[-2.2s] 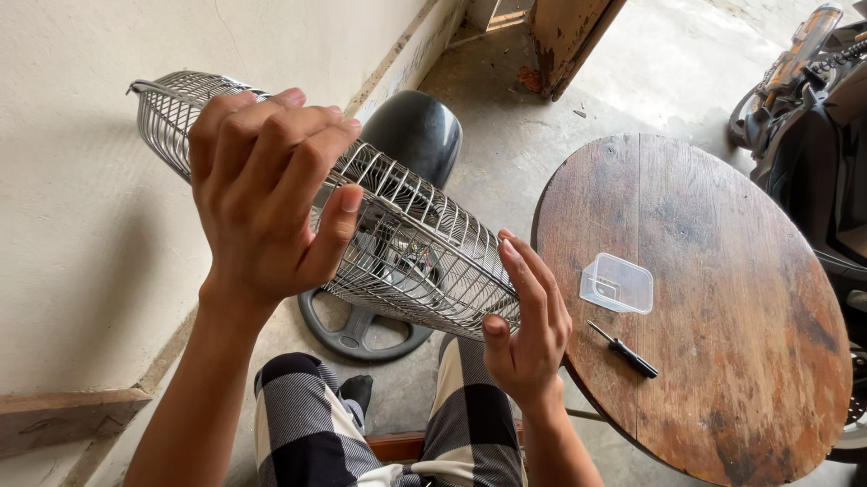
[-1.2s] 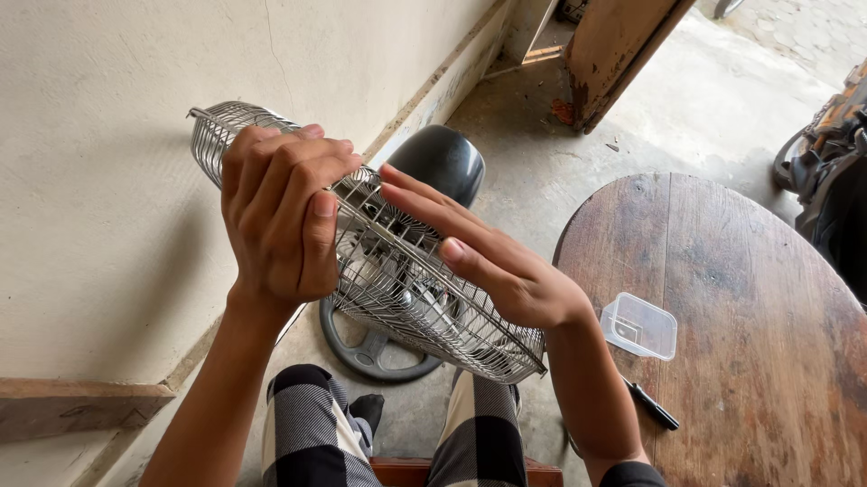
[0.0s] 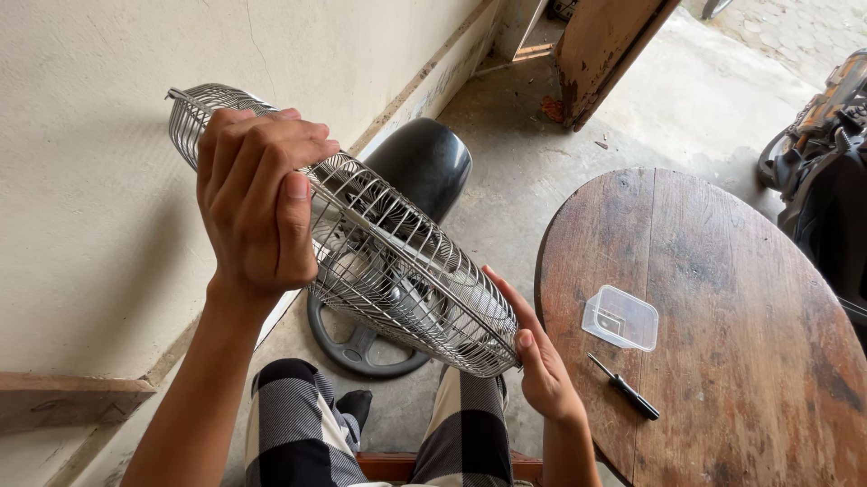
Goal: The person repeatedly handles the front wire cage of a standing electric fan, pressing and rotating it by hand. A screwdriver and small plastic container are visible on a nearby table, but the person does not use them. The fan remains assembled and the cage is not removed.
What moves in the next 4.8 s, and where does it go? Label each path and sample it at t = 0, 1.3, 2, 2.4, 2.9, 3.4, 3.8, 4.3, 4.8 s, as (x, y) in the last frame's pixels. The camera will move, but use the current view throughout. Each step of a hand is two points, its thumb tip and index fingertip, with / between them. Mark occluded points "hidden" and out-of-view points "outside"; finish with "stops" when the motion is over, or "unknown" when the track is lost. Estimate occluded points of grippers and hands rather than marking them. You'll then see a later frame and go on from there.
standing electric fan with wire cage: (363, 241) (385, 230) (366, 230) stops
small clear plastic container: (620, 318) (620, 318) (620, 318) (620, 318) (620, 318) (623, 297) (628, 306) (625, 316) (625, 316)
black-handled screwdriver: (625, 388) (625, 388) (625, 388) (625, 388) (625, 388) (625, 388) (625, 388) (614, 351) (607, 342)
left hand: (294, 176)/(326, 152) (417, 237)/(402, 160) (423, 295)/(424, 257) (462, 353)/(470, 328) (551, 382)/(554, 354) (585, 338)/(579, 296) (592, 336)/(593, 298) (575, 339)/(580, 319) (565, 327)/(566, 318)
right hand: (524, 330)/(499, 280) (493, 325)/(546, 280) (518, 310)/(569, 266) (527, 367)/(557, 316) (624, 400)/(634, 376) (622, 350)/(640, 321) (625, 358)/(640, 332) (627, 387)/(642, 367) (625, 369)/(632, 353)

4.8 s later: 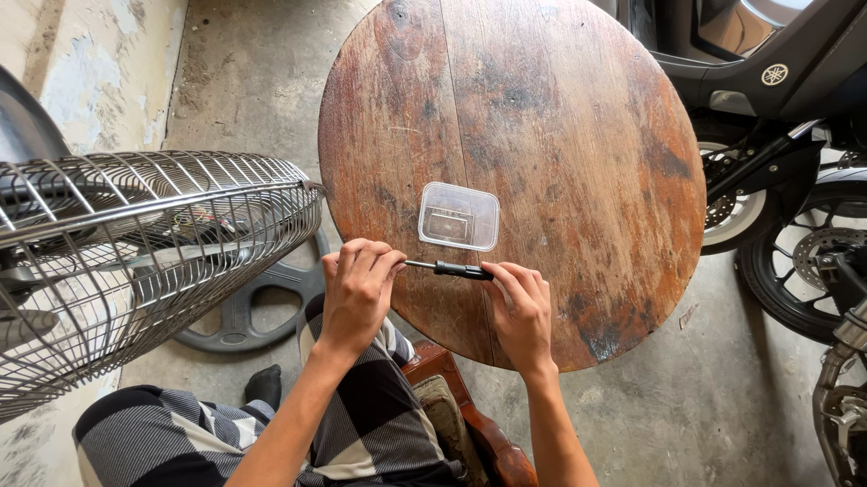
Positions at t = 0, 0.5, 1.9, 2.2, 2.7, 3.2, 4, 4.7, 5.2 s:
standing electric fan with wire cage: (68, 268) (68, 268) (68, 268) (68, 268) (115, 235) (122, 228) (90, 191) (99, 211) (108, 227)
black-handled screwdriver: (450, 269) (448, 271) (418, 345) stops
left hand: (404, 268)/(401, 257) (404, 274)/(404, 254) (54, 419)/(42, 390) outside outside outside/(4, 319) outside/(26, 362) outside/(17, 357) outside/(8, 344)
right hand: (487, 284)/(488, 264) (482, 286)/(486, 260) (258, 362)/(261, 322) (273, 314)/(290, 272) (287, 281)/(303, 241) (294, 277)/(300, 235) (313, 272)/(329, 245) (309, 282)/(318, 252) (291, 283)/(301, 244)

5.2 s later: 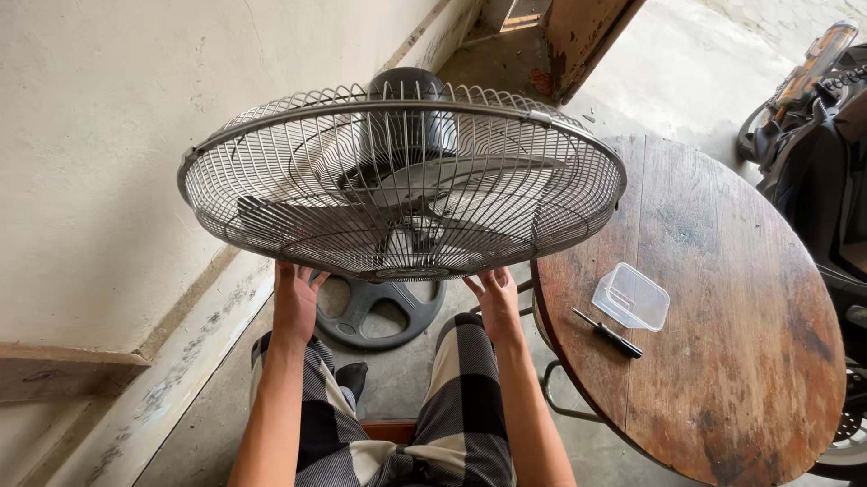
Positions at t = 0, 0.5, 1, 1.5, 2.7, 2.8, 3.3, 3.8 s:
standing electric fan with wire cage: (404, 187) (402, 192) (401, 192) (404, 204) (412, 201) (414, 196) (413, 202) (416, 208)
left hand: (282, 263)/(287, 236) (261, 268)/(271, 238) (256, 261)/(220, 238) (340, 267)/(240, 212) (396, 148)/(373, 130) (394, 145)/(373, 130) (387, 170)/(357, 132) (334, 184)/(320, 145)
right hand: (486, 270)/(483, 250) (489, 272)/(513, 249) (519, 278)/(562, 245) (505, 287)/(584, 234) (514, 163)/(523, 118) (510, 162)/(523, 118) (524, 203)/(550, 131) (526, 240)/(581, 164)

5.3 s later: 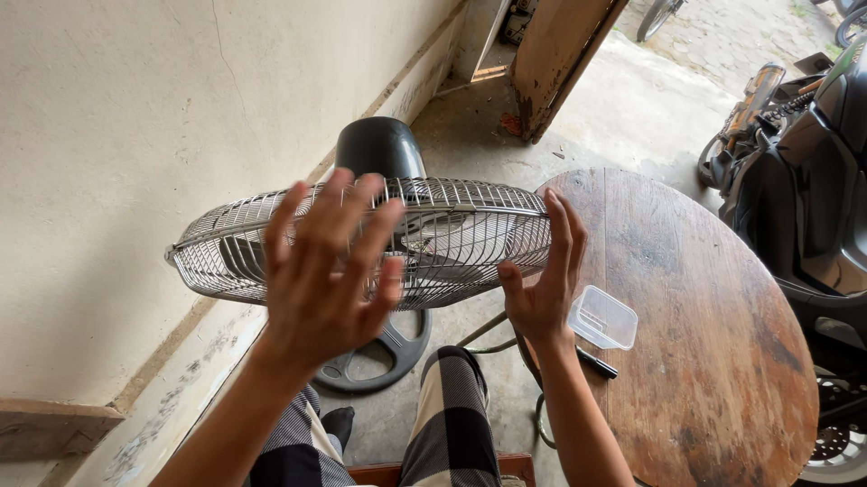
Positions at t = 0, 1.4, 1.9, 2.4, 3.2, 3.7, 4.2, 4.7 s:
standing electric fan with wire cage: (373, 243) (362, 242) (335, 239) (338, 233) (329, 237) (333, 238) (345, 233) (361, 246)
left hand: (391, 256)/(389, 206) (398, 256)/(373, 193) (463, 289)/(449, 234) (438, 289)/(428, 233) (410, 324)/(402, 276) (419, 338)/(388, 310) (487, 328)/(491, 305) (490, 323)/(494, 314)
right hand: (504, 266)/(553, 201) (488, 304)/(536, 253) (467, 321)/(521, 265) (468, 335)/(518, 275) (464, 347)/(512, 295) (492, 346)/(515, 310) (503, 325)/(517, 305) (509, 316)/(519, 305)

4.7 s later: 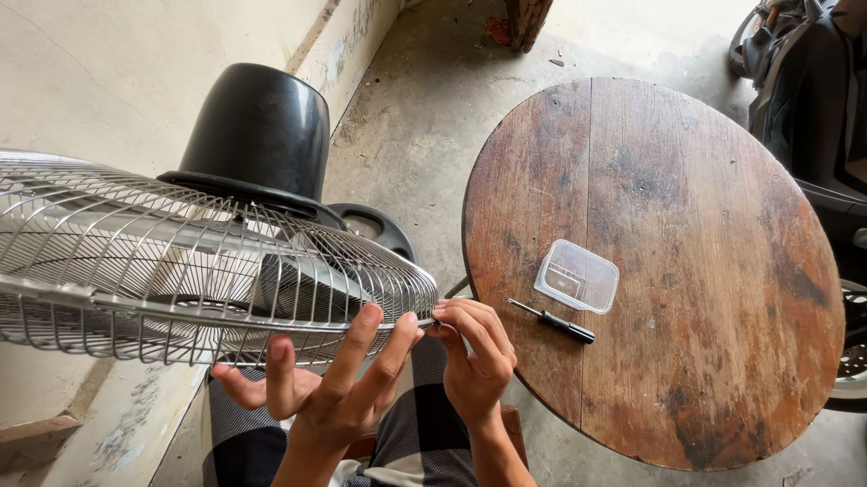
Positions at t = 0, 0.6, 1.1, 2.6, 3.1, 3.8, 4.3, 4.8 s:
standing electric fan with wire cage: (203, 264) (214, 260) (209, 257) (178, 258) (151, 281) (136, 274) (162, 286) (189, 294)
left hand: (405, 335)/(405, 327) (410, 333)/(407, 311) (411, 344)/(401, 333) (318, 382)/(302, 288) (71, 385)/outside (55, 343)/outside (71, 365)/outside (125, 389)/outside
right hand: (434, 320)/(442, 308) (445, 319)/(449, 307) (443, 316)/(448, 306) (406, 351)/(429, 299) (329, 429)/(359, 367) (334, 345)/(351, 309) (373, 327)/(401, 284) (345, 339)/(396, 287)

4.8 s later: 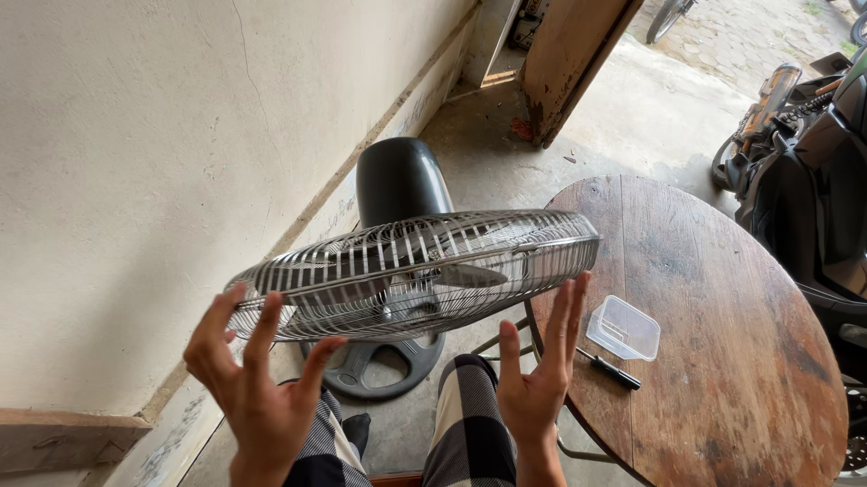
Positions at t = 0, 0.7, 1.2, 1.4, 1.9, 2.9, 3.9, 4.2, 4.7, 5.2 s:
standing electric fan with wire cage: (413, 276) (448, 267) (468, 256) (474, 253) (483, 244) (495, 228) (499, 204) stops
left hand: (340, 347)/(272, 298) (371, 374)/(352, 344) (419, 392)/(405, 363) (422, 395)/(416, 364) (440, 389)/(438, 364) (469, 366)/(477, 319) (485, 386)/(470, 304) (485, 374)/(471, 301) stops
right hand: (509, 323)/(564, 284) (431, 379)/(490, 319) (425, 398)/(490, 341) (423, 404)/(491, 351) (440, 391)/(507, 339) (475, 364)/(529, 319) (504, 348)/(532, 325) (506, 346)/(531, 323) (517, 341)/(536, 321) (521, 344)/(537, 320)

